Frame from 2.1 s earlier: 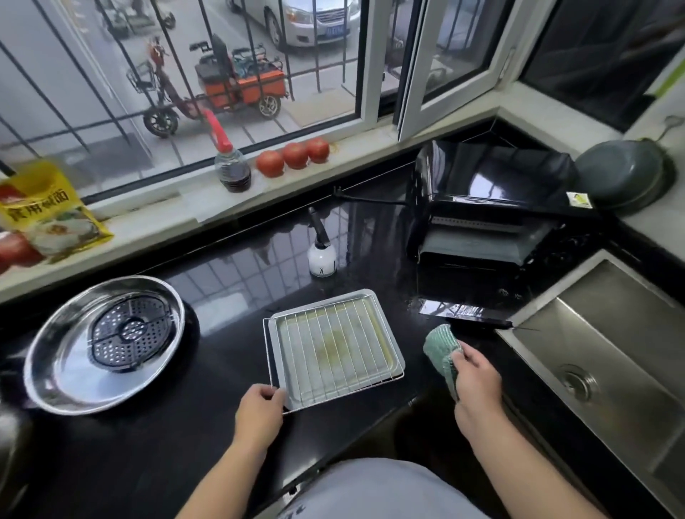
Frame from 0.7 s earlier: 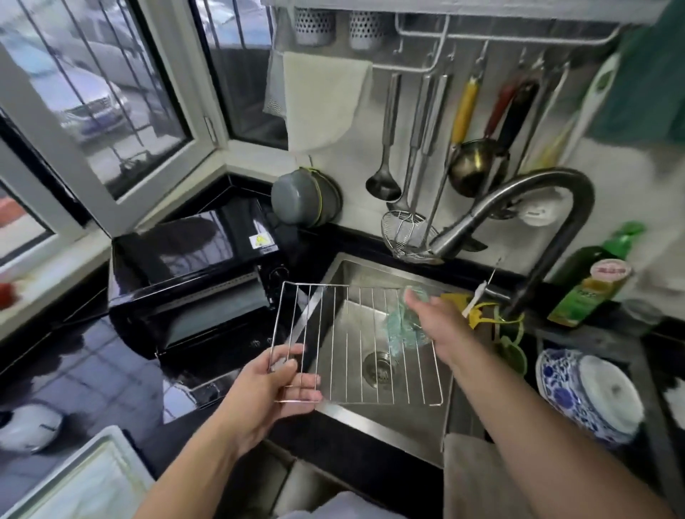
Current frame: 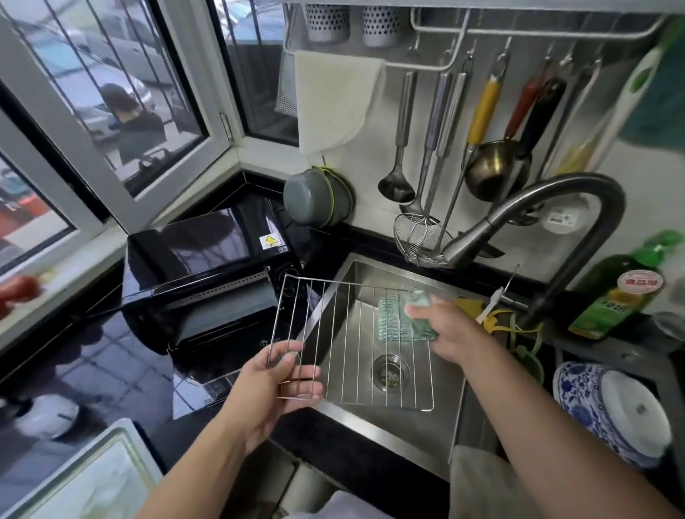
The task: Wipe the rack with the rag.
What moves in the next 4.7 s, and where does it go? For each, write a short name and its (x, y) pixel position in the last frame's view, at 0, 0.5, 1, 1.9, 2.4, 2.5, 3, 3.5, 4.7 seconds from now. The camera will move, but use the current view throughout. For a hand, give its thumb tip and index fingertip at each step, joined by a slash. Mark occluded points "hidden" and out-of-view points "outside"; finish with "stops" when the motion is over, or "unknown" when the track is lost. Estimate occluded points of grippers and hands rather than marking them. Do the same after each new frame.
metal wire oven rack: (355, 342) (338, 319) (358, 329) (340, 311) (349, 309) (349, 305) (343, 296) (357, 312) (344, 317)
green striped rag: (404, 318) (391, 338) (407, 307) (396, 333) (402, 327) (395, 322) (388, 332) (403, 305) (383, 346)
left hand: (293, 355)/(304, 350) (282, 341)/(293, 334) (295, 339)/(306, 334) (290, 330)/(301, 321) (305, 336)/(315, 325) (308, 336)/(317, 324) (289, 320)/(301, 311) (287, 301)/(301, 297) (300, 326)/(318, 334)
right hand: (405, 309)/(405, 303) (387, 327)/(392, 319) (400, 281)/(404, 290) (393, 305)/(394, 309) (416, 305)/(413, 316) (405, 308)/(399, 312) (385, 311)/(383, 320) (399, 296)/(399, 298) (384, 348)/(369, 331)

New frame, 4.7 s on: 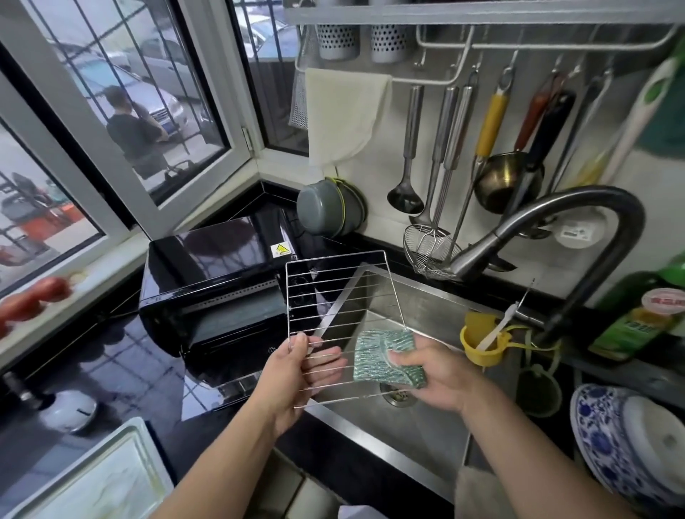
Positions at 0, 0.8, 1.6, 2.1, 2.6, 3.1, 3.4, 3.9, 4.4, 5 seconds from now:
metal wire oven rack: (348, 326) (352, 320) (364, 332) (381, 357) (379, 361) (379, 362) (378, 337) (334, 317) (345, 327) (368, 333)
green striped rag: (385, 357) (400, 348) (402, 340) (423, 320) (419, 340) (428, 324) (431, 340) (388, 373) (389, 369) (436, 333)
left hand: (304, 334)/(321, 343) (316, 321)/(329, 334) (322, 331)/(335, 344) (335, 341)/(343, 357) (333, 351)/(341, 365) (334, 348)/(339, 362) (308, 336)/(337, 346) (319, 350)/(335, 339) (319, 355)/(337, 343) (340, 350)/(351, 339)
right hand: (386, 360)/(373, 342) (395, 333)/(391, 337) (398, 337)/(396, 328) (412, 310)/(414, 306) (413, 310)/(414, 332) (421, 316)/(426, 311) (443, 324)/(444, 339) (380, 361)/(383, 355) (379, 371)/(381, 350) (432, 323)/(443, 324)

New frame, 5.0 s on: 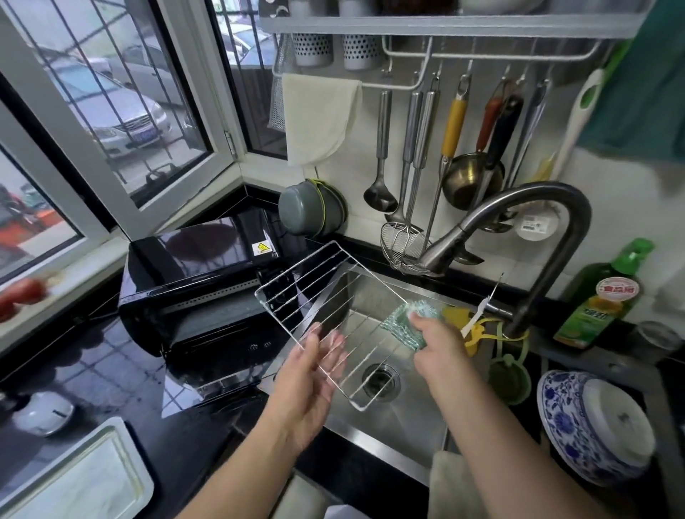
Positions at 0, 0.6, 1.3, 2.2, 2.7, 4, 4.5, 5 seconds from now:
metal wire oven rack: (345, 323) (338, 327) (338, 322) (333, 345) (334, 344) (339, 337) (337, 342) (340, 344)
green striped rag: (410, 323) (405, 328) (407, 327) (376, 362) (382, 358) (327, 351) (387, 311) (363, 306)
left hand: (316, 338)/(327, 328) (317, 353)/(330, 341) (286, 318)/(304, 331) (282, 338)/(300, 349) (286, 337)/(306, 349) (298, 333)/(322, 345) (284, 333)/(307, 349) (297, 326)/(314, 350)
right hand: (405, 313)/(416, 315) (404, 312)/(414, 319) (405, 315)/(398, 308) (366, 348)/(365, 350) (387, 324)/(390, 345) (330, 371)/(324, 322) (390, 323)/(393, 288) (353, 339)/(350, 301)

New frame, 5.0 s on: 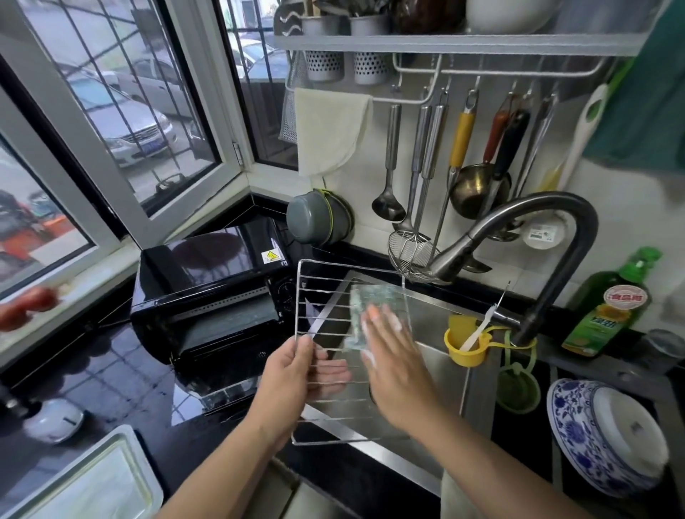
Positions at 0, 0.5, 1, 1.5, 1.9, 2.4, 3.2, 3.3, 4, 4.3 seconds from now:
metal wire oven rack: (353, 351) (358, 360) (345, 352) (353, 360) (359, 358) (360, 361) (370, 385) (370, 387) (344, 420) (383, 330)
green striped rag: (375, 314) (357, 315) (387, 321) (397, 331) (400, 334) (401, 346) (418, 323) (420, 323) (402, 378) (434, 337)
left hand: (310, 333)/(327, 357) (317, 338)/(331, 361) (299, 330)/(314, 352) (304, 340)/(317, 361) (312, 335)/(323, 358) (311, 343)/(325, 364) (320, 356)/(330, 380) (319, 355)/(331, 380) (332, 349)/(318, 373) (319, 308)/(323, 310)
right hand: (366, 346)/(362, 309) (358, 340)/(347, 310) (391, 344)/(388, 323) (410, 325)/(387, 320) (396, 328)/(396, 327) (394, 353)/(391, 333) (406, 314)/(414, 315) (414, 310)/(416, 317) (396, 381)/(390, 372) (431, 317)/(427, 330)

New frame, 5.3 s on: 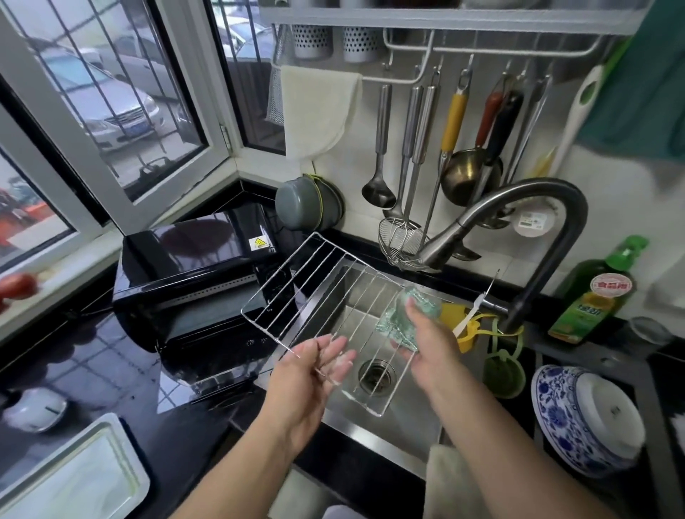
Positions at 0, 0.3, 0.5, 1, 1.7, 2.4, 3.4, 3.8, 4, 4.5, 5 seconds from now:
metal wire oven rack: (342, 321) (332, 319) (336, 328) (323, 330) (312, 325) (314, 336) (341, 357) (350, 349) (361, 335) stops
green striped rag: (407, 318) (373, 356) (415, 326) (381, 341) (334, 374) (389, 350) (380, 352) (389, 335) (405, 333) (400, 337) (388, 331)
left hand: (314, 343)/(334, 340) (299, 342)/(321, 342) (298, 346)/(321, 350) (281, 336)/(314, 344) (268, 339)/(304, 339) (270, 345)/(306, 347) (297, 333)/(314, 355) (303, 334)/(318, 349) (308, 358)/(325, 346) (304, 357)/(322, 352) (302, 360)/(321, 353)
right hand: (402, 298)/(403, 311) (359, 352)/(362, 345) (395, 317)/(406, 321) (370, 335)/(377, 301) (324, 403)/(330, 345) (403, 362)/(384, 338) (379, 330)/(374, 341) (388, 317)/(384, 325) (404, 314)/(397, 328) (404, 316)/(395, 330) (380, 342)/(387, 303)

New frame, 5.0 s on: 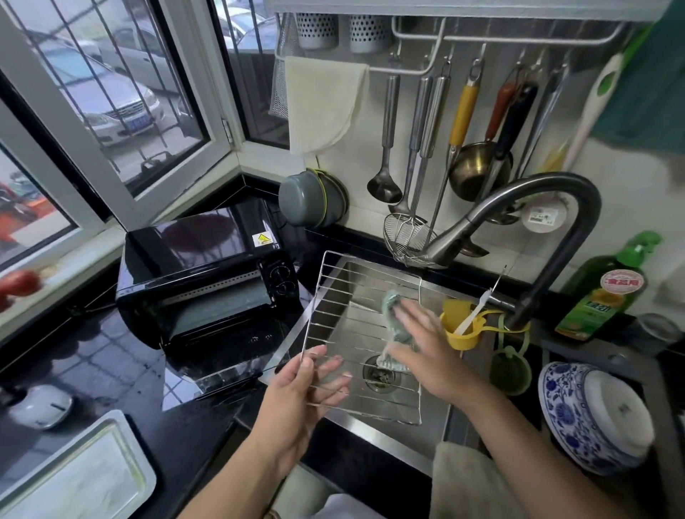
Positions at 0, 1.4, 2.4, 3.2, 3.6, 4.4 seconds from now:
metal wire oven rack: (364, 336) (358, 341) (351, 375) (356, 385) (362, 377) (347, 342)
green striped rag: (395, 330) (413, 326) (429, 340) (424, 340) (415, 318) (435, 338)
left hand: (308, 358)/(327, 352) (297, 360)/(309, 345) (285, 353)/(303, 348) (299, 351)/(317, 350) (304, 346)/(323, 345) (274, 350)/(293, 341)
right hand: (387, 341)/(394, 301) (414, 330)/(420, 317) (409, 327)/(417, 334) (403, 351)/(412, 306) (406, 296)/(414, 317) (454, 319)/(425, 317)

